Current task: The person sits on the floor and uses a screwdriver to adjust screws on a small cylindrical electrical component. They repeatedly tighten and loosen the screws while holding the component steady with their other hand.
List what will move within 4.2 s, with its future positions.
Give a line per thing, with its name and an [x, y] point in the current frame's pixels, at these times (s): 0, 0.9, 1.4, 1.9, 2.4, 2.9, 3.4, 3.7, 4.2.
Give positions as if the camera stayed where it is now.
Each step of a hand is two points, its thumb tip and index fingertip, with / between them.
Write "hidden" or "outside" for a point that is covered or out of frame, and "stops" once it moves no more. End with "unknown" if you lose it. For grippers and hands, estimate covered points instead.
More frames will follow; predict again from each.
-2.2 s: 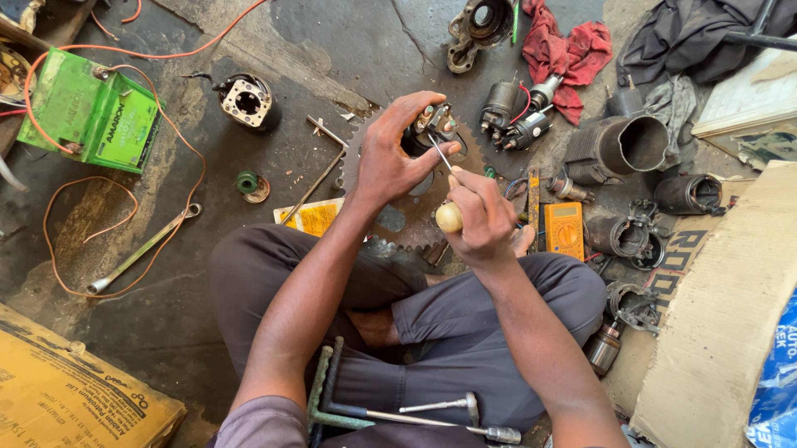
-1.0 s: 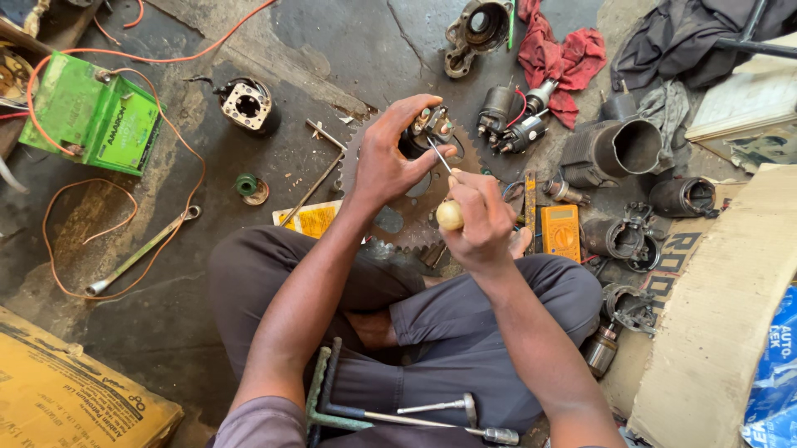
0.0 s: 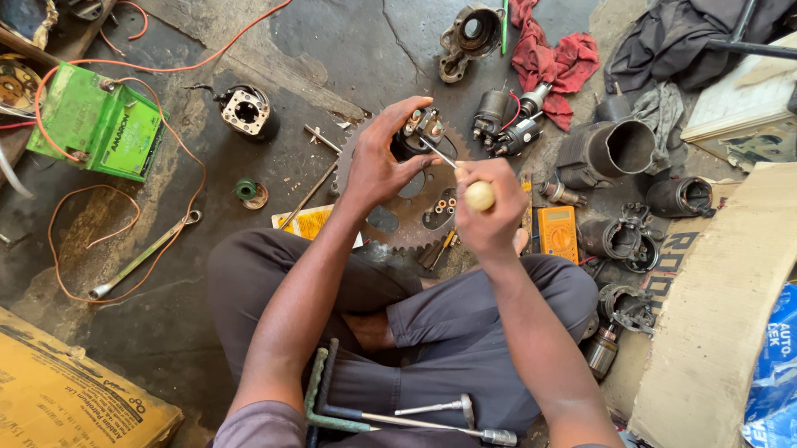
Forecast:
screwdriver with pale yellow handle: [463, 175] [474, 157] [449, 187] [460, 177] [443, 187] [462, 180] [445, 188] [453, 177] [455, 184]
right hand: [460, 176]/[470, 179] [466, 161]/[486, 159] [444, 181]/[452, 184] [456, 177]/[467, 178] [441, 190]/[445, 185] [457, 184]/[466, 184] [445, 186]/[447, 183] [454, 180]/[461, 179] [454, 180]/[459, 184]

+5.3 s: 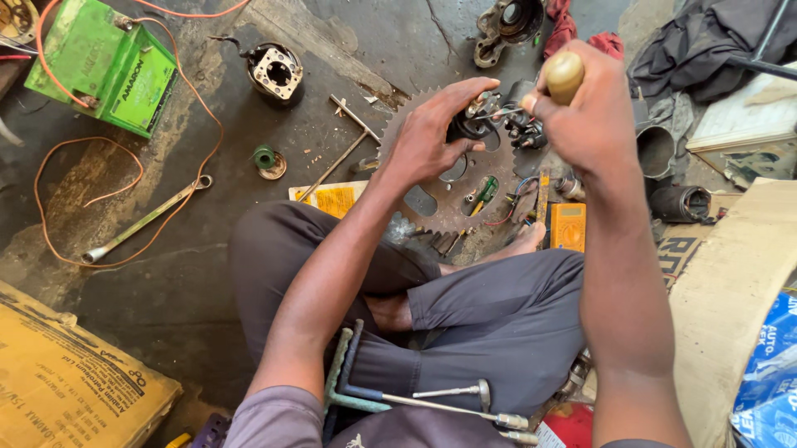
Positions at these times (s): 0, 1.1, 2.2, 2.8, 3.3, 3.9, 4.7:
screwdriver with pale yellow handle: [538, 95] [536, 162] [503, 184] [480, 187] [484, 184] [458, 179] [462, 176]
right hand: [530, 100]/[548, 91] [532, 156]/[551, 161] [501, 177]/[505, 183] [465, 195]/[473, 187] [475, 197]/[480, 190] [446, 195]/[451, 181] [425, 188]/[447, 188]

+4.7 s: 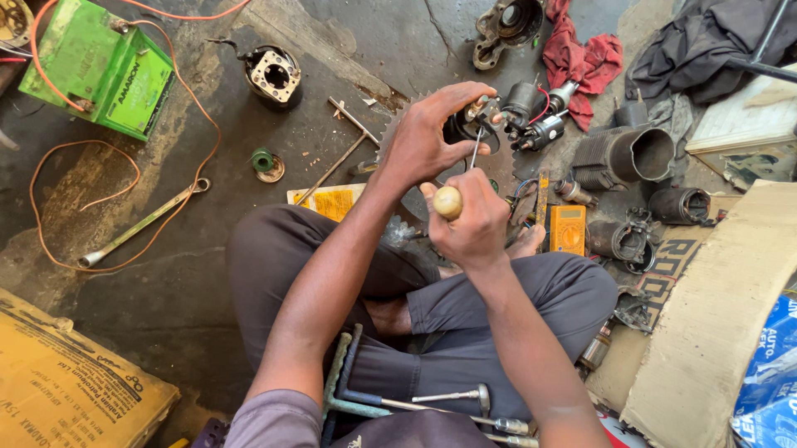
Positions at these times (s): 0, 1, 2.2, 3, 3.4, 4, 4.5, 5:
screwdriver with pale yellow handle: [462, 179] [468, 184] [465, 187] [474, 188] [491, 182] [498, 183] [483, 185] [489, 183]
right hand: [425, 191]/[448, 191] [429, 192]/[449, 201] [431, 193]/[448, 201] [441, 202]/[458, 209] [470, 209]/[487, 211] [478, 211]/[494, 213] [456, 204]/[470, 209] [464, 206]/[476, 211]

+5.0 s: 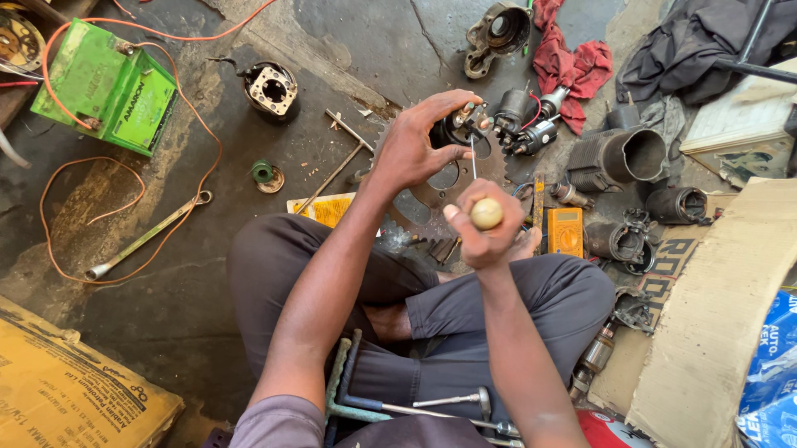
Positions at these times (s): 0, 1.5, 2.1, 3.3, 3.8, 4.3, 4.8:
screwdriver with pale yellow handle: [478, 187] [474, 191] [506, 185] [505, 170] [492, 180] [469, 185] [481, 183]
right hand: [455, 210]/[467, 214] [451, 200]/[460, 205] [499, 179]/[513, 187] [496, 165]/[514, 176] [489, 180]/[497, 183] [470, 187]/[478, 188] [478, 193]/[486, 190]

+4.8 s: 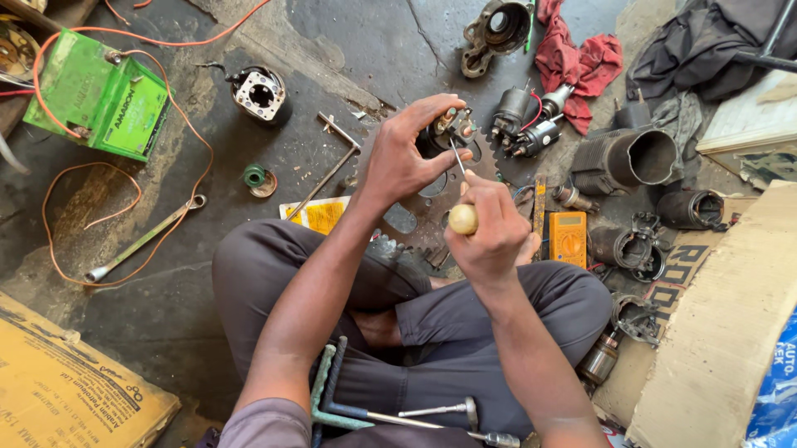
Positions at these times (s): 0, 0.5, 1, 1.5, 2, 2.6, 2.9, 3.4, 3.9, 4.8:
screwdriver with pale yellow handle: [464, 190] [475, 186] [465, 190] [468, 186] [476, 183] [480, 179] [475, 182] [483, 174] [494, 167] [489, 173]
right hand: [463, 201]/[469, 198] [472, 183]/[482, 186] [465, 202]/[471, 197] [466, 187]/[476, 190] [472, 182]/[482, 186] [475, 177]/[485, 182] [472, 179]/[482, 186] [476, 171]/[491, 183] [480, 168]/[501, 175] [480, 169]/[498, 181]

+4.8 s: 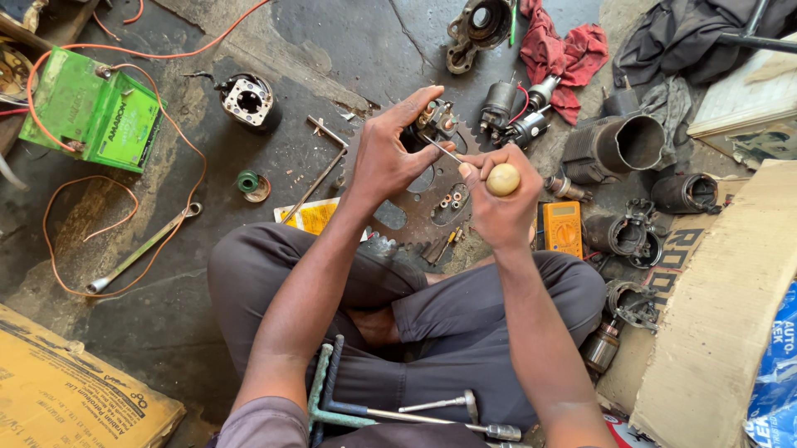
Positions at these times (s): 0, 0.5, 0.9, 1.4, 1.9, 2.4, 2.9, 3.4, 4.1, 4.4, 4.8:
screwdriver with pale yellow handle: [474, 167] [457, 177] [481, 156] [486, 154] [486, 157] [500, 167] [480, 169] [468, 176] [467, 161] [497, 165] [484, 163]
left hand: [450, 147]/[437, 85] [450, 147]/[439, 86] [445, 145]/[437, 86] [443, 161]/[441, 84] [439, 166]/[446, 92] [440, 169]/[436, 154] [434, 170]/[421, 84] [445, 161]/[442, 91] stops
right hand: [465, 163]/[484, 175] [456, 177]/[464, 179] [467, 159]/[488, 161] [472, 156]/[495, 156] [473, 161]/[498, 159] [486, 172]/[513, 168] [472, 165]/[490, 176] [461, 169]/[476, 181] [458, 157]/[479, 162] [483, 159]/[505, 169] [474, 156]/[492, 166]

